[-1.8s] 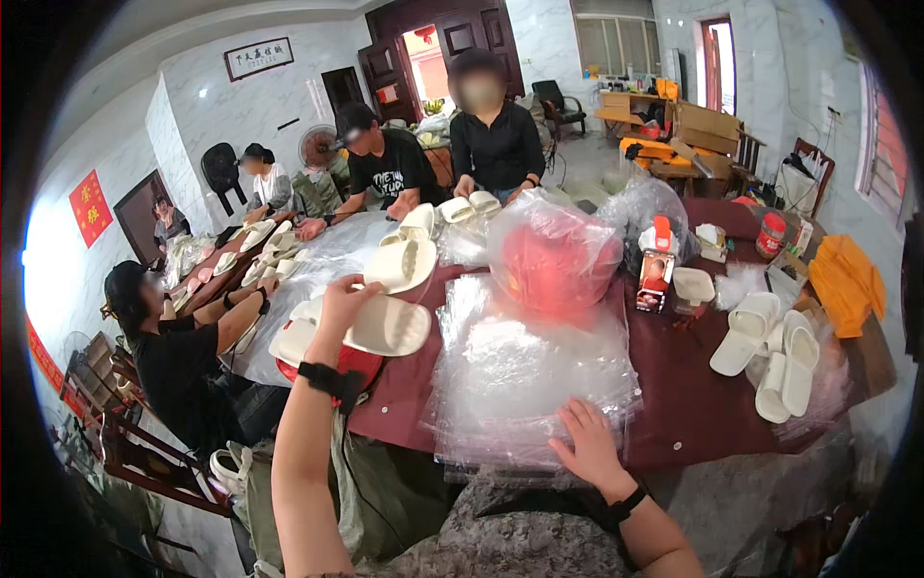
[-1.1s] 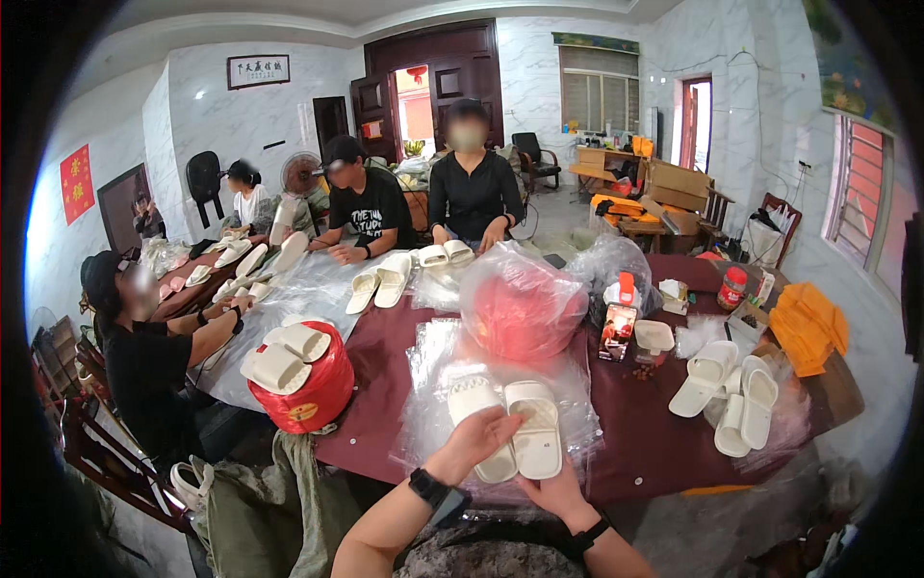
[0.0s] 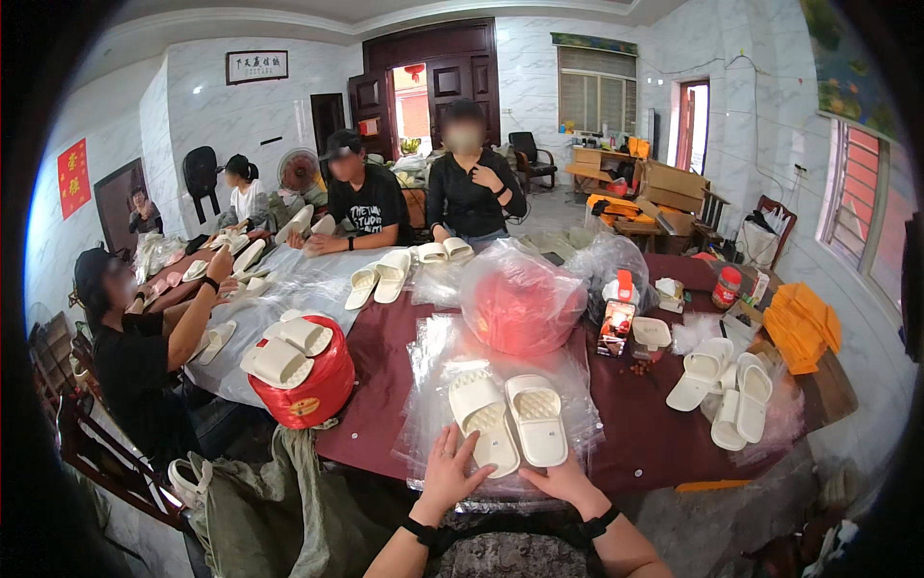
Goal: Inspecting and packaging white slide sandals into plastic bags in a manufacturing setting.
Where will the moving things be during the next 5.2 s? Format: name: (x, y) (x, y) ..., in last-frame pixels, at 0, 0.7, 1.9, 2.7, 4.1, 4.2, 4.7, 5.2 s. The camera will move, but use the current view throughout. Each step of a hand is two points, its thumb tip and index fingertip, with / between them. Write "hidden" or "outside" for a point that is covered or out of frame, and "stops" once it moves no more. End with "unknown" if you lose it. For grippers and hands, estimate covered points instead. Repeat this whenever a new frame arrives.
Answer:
pair of white slide sandals: (511, 420) (507, 422) (553, 429) (574, 424) (568, 431) stops
left hand: (492, 468)/(476, 433) (493, 468)/(476, 432) (500, 473)/(473, 430) (499, 475)/(509, 441) stops
right hand: (522, 471)/(526, 442) (525, 445)/(536, 429) (548, 423)/(561, 427) (579, 422)/(590, 427) (564, 430)/(579, 432) stops

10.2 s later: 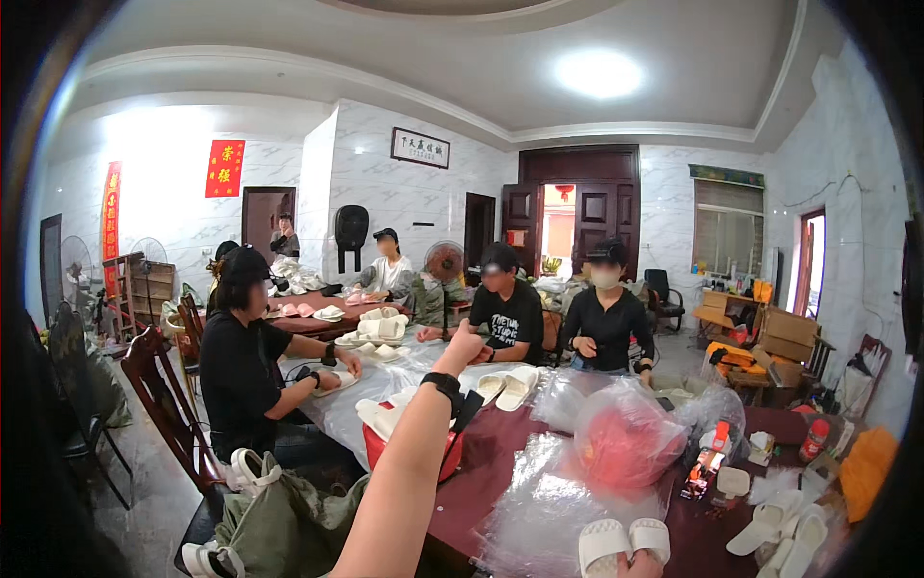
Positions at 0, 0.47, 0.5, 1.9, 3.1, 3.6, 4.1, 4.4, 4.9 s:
pair of white slide sandals: (625, 551) (626, 551) (628, 550) (626, 557) hidden (625, 560) (624, 559) (621, 560) (603, 558)
left hand: (471, 341)/(462, 322) (407, 345)/(370, 325) (384, 342)/(344, 322) (591, 561)/(612, 524) outside/(581, 544) unknown

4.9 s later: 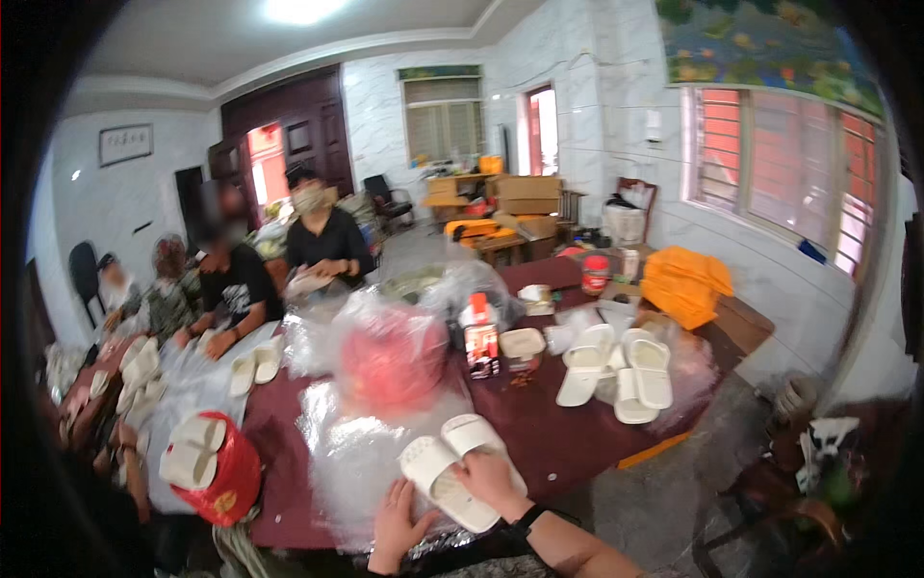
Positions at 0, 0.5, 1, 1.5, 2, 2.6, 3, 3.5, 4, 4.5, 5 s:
pair of white slide sandals: (462, 473) (474, 469) (478, 469) (484, 469) (484, 469) (484, 469) (487, 466) (486, 466) (487, 470) (472, 474) (472, 474)
right hand: (461, 465)/(474, 467) (464, 462)/(481, 463) (466, 466)/(487, 463) (621, 303)/(632, 276) (662, 243)/(676, 226) (544, 366)/(542, 344) (477, 477)/(475, 463) (473, 486)/(480, 482) (473, 487)/(480, 481) (547, 473)/(530, 472) (525, 485)/(512, 483)

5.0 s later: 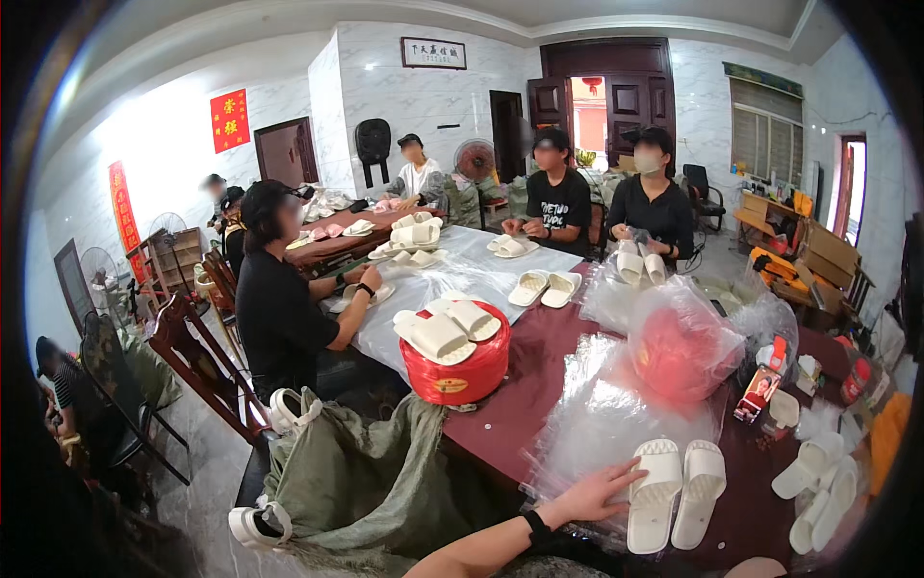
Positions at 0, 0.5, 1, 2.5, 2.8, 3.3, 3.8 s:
right hand: (734, 529)/(724, 522) (733, 538)/(727, 534) (716, 554)/(713, 552) (670, 494)/(686, 493) (676, 476)/(688, 478) (672, 480)/(683, 480) (666, 473)/(676, 476)

